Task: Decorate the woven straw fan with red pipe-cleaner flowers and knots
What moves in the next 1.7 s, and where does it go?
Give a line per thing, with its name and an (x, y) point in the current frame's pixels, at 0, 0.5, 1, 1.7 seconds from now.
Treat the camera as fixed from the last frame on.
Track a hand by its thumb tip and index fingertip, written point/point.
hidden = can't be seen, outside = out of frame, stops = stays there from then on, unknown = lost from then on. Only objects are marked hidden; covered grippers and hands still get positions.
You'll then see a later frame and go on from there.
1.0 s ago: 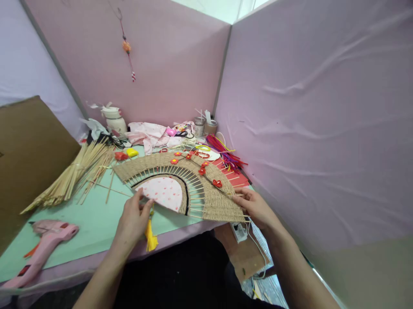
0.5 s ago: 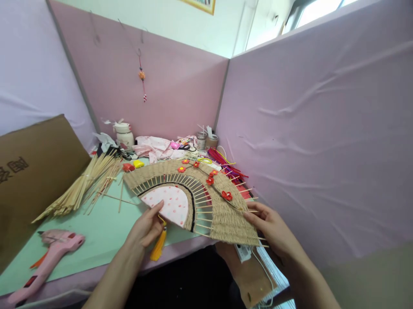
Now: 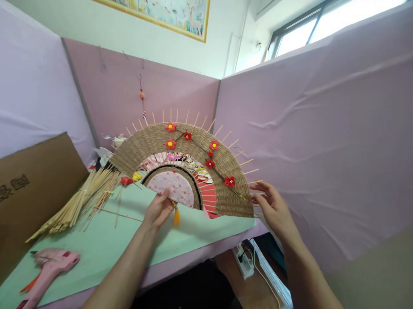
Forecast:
woven straw fan with red flowers: (181, 163) (179, 164) (177, 165) (166, 184)
left hand: (169, 188)/(169, 179) (168, 190)/(167, 182) (168, 191)/(167, 187) (166, 210)/(160, 200)
right hand: (256, 191)/(255, 183) (255, 187)/(260, 172) (247, 188)/(251, 175) (243, 182)/(242, 173)

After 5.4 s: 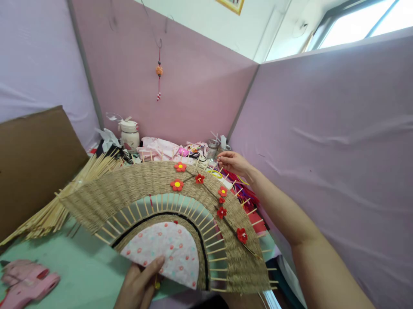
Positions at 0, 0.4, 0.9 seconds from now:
right hand: (219, 159)/(218, 157) (220, 145)/(220, 145) (218, 149)/(217, 150)

